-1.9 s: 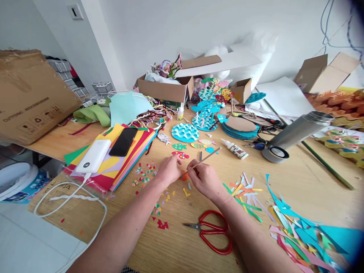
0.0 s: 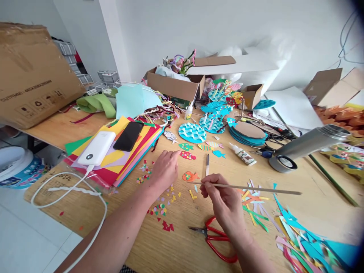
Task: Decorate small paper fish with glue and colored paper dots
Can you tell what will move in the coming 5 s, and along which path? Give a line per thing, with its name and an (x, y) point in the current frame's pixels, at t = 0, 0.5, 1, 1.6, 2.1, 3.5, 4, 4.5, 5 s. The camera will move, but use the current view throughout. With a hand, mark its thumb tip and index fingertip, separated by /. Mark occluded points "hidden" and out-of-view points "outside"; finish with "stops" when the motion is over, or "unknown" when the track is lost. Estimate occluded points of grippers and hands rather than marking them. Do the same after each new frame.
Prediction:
thin wooden stick: (245, 187) (224, 208) (214, 202) (240, 194) (217, 206) (210, 197) (228, 189) (226, 182) (223, 181)
left hand: (174, 163)/(182, 152) (173, 163)/(180, 150) (172, 162)/(179, 148) (175, 165)/(184, 154) (176, 166)/(184, 155) (177, 168)/(184, 159) (177, 168)/(185, 160) (180, 173)/(188, 162) (184, 174)/(189, 164)
right hand: (205, 180)/(201, 185) (191, 202)/(188, 209) (187, 199)/(185, 206) (205, 187)/(200, 195) (185, 201)/(182, 208) (184, 197)/(182, 205) (196, 185)/(192, 195) (201, 176)/(198, 183) (199, 176)/(197, 182)

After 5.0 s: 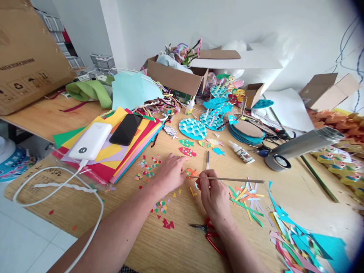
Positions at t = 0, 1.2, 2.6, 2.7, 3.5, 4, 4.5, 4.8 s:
thin wooden stick: (226, 179) (224, 179) (225, 180) (224, 179) (240, 186) (250, 191) (231, 162) (228, 155)
left hand: (184, 170)/(190, 160) (185, 170)/(190, 162) (183, 171)/(190, 161) (183, 171)/(190, 162) (183, 170)/(190, 160) (179, 168)/(188, 158) (178, 156)/(182, 147) (174, 150)/(176, 141)
right hand: (202, 174)/(199, 180) (201, 175)/(198, 180) (202, 175)/(198, 181) (202, 175)/(198, 181) (208, 175)/(203, 178) (217, 179)/(209, 181) (201, 172)/(199, 183) (199, 165)/(196, 177)

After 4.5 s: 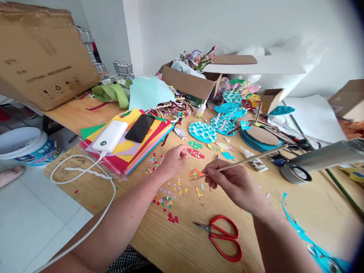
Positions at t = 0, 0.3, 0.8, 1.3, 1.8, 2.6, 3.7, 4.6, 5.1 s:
thin wooden stick: (238, 163) (235, 156) (232, 162) (214, 168) (197, 175) (196, 189) (203, 194) (209, 201) (230, 179)
left hand: (186, 156)/(190, 148) (183, 150)/(186, 142) (185, 153)/(188, 144) (191, 153)/(193, 147) (180, 136)/(183, 137) (180, 136)/(182, 138) (189, 145)/(189, 145) (190, 148)/(191, 146) (190, 148)/(191, 146)
right hand: (208, 170)/(205, 181) (206, 164)/(203, 175) (206, 175)/(204, 178) (191, 177)/(188, 182) (177, 178)/(174, 181) (183, 202)/(178, 209) (182, 202)/(181, 210) (182, 206)/(181, 213) (195, 187)/(194, 200)

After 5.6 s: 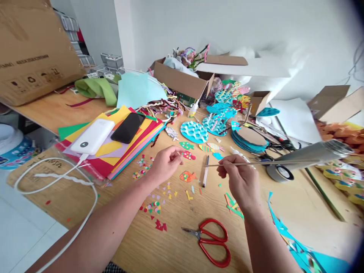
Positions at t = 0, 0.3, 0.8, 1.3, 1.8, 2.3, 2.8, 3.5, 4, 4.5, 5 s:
thin wooden stick: (262, 163) (229, 164) (223, 167) (208, 197) (193, 211) (248, 179) (224, 173) (222, 174) stops
left hand: (182, 157)/(186, 153) (179, 171)/(192, 162) (181, 176)/(193, 169) (180, 176)/(192, 170) (181, 174)/(193, 170) (177, 174)/(191, 169) (180, 175)/(193, 168) stops
right hand: (223, 161)/(219, 166) (208, 167)/(207, 177) (204, 169)/(202, 179) (178, 204)/(178, 215) (166, 212)/(164, 222) (206, 180)/(201, 191) (204, 173)/(199, 181) (201, 173)/(198, 182) stops

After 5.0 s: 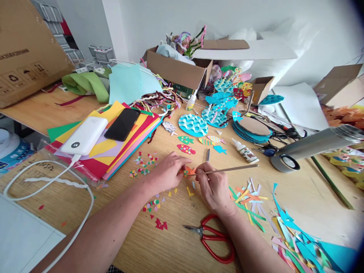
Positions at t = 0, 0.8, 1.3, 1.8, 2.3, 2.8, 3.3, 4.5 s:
thin wooden stick: (222, 170) (215, 171) (213, 168) (216, 165) (222, 161) (222, 162) (221, 162) (215, 167)
left hand: (180, 171)/(193, 163) (185, 173)/(193, 167) (185, 173)/(193, 170) (185, 173)/(194, 167) (183, 174)/(192, 164) (181, 173)/(192, 164) (181, 173)/(192, 164) (181, 169)/(187, 169)

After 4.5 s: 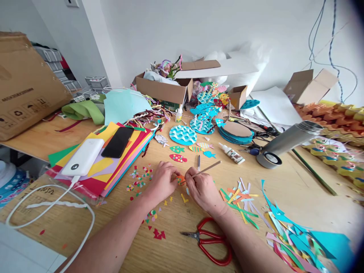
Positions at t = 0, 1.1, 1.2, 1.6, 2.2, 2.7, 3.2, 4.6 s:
thin wooden stick: (202, 171) (201, 170) (202, 170) (202, 170) (206, 164) (224, 165) (198, 183) (219, 168)
left hand: (174, 178)/(180, 177) (174, 181)/(178, 187) (175, 183)/(178, 190) (176, 183)/(175, 189) (175, 183)/(179, 189) (174, 182)/(182, 185) (174, 181)/(180, 187) (169, 170)/(178, 172)
right hand: (188, 176)/(187, 184) (189, 175)/(188, 183) (189, 175)/(189, 183) (189, 175)/(189, 184) (191, 170)/(190, 180) (200, 168)/(197, 177) (176, 192)/(179, 205) (191, 173)/(188, 184)

